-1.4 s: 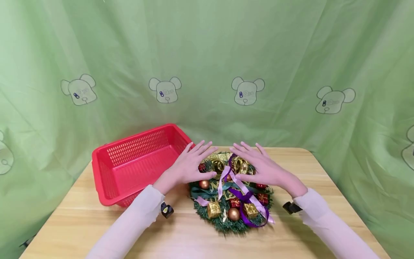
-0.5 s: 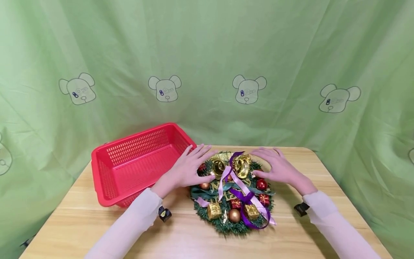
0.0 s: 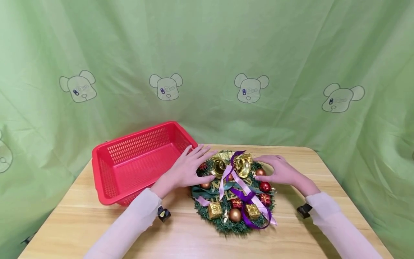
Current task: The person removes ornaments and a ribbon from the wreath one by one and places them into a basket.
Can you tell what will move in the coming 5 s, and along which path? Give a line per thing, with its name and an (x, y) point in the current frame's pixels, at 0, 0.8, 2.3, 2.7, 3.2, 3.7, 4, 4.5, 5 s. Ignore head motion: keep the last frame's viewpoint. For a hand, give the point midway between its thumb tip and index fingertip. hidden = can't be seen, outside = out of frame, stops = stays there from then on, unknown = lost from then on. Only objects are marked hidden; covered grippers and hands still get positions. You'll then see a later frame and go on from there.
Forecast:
gold ball ornament: (206, 184) (206, 184) (206, 184) (206, 184) (205, 183) (206, 183) (207, 182) (209, 178) (208, 171)
left hand: (225, 163) (223, 168) (223, 174) (219, 180) (217, 182) (218, 182) (218, 181) (221, 177) (220, 169)

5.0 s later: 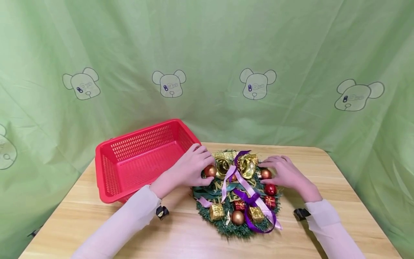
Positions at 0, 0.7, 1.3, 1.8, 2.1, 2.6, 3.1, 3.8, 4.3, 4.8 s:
gold ball ornament: (210, 171) (207, 161) (199, 150) (192, 145) (189, 143) (185, 140) (177, 133) (168, 129) (166, 136) (161, 144)
left hand: (223, 170) (219, 159) (210, 149) (204, 144) (200, 142) (196, 140) (189, 133) (180, 129) (179, 135) (174, 143)

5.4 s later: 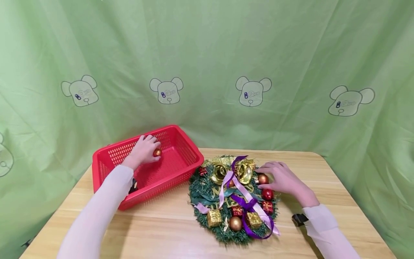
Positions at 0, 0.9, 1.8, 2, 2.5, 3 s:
left hand: (170, 152) (170, 151) (171, 144) (174, 140) (187, 131) (211, 134)

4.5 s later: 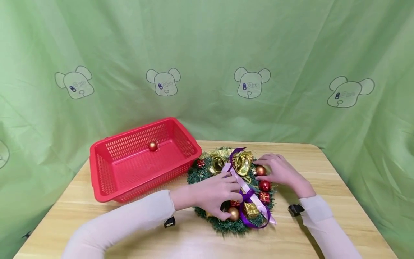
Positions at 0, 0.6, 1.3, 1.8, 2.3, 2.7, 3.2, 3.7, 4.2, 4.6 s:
gold ball ornament: (234, 214) (234, 214) (233, 214) (232, 213) (232, 211) (233, 200) (227, 178) (216, 154) (202, 133) (188, 126)
left hand: (245, 207) (244, 212) (244, 213) (243, 212) (243, 209) (244, 199) (238, 175) (227, 153) (211, 134) (198, 127)

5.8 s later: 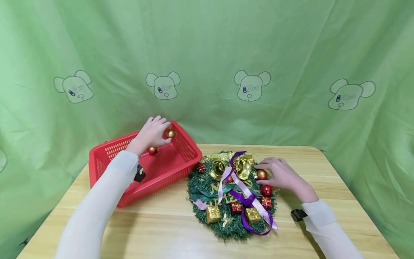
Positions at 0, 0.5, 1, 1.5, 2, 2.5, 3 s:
gold ball ornament: (170, 134) (166, 140) (165, 144) (163, 149) stops
left hand: (181, 134) (177, 140) (177, 144) (176, 148) (176, 148) (178, 145) (183, 137)

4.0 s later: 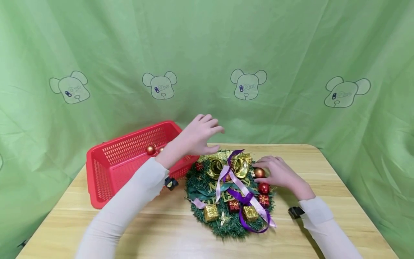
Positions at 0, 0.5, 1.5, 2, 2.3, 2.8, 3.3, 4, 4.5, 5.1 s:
shiny red ball ornament: (263, 188) (263, 188) (263, 188) (264, 189) (264, 189) (264, 189) (262, 189) (252, 182) (244, 171) (229, 155)
left hand: (232, 139) (267, 169) (274, 186) (274, 186) (275, 184) (276, 184) (274, 185) (265, 184) (256, 170) (240, 154)

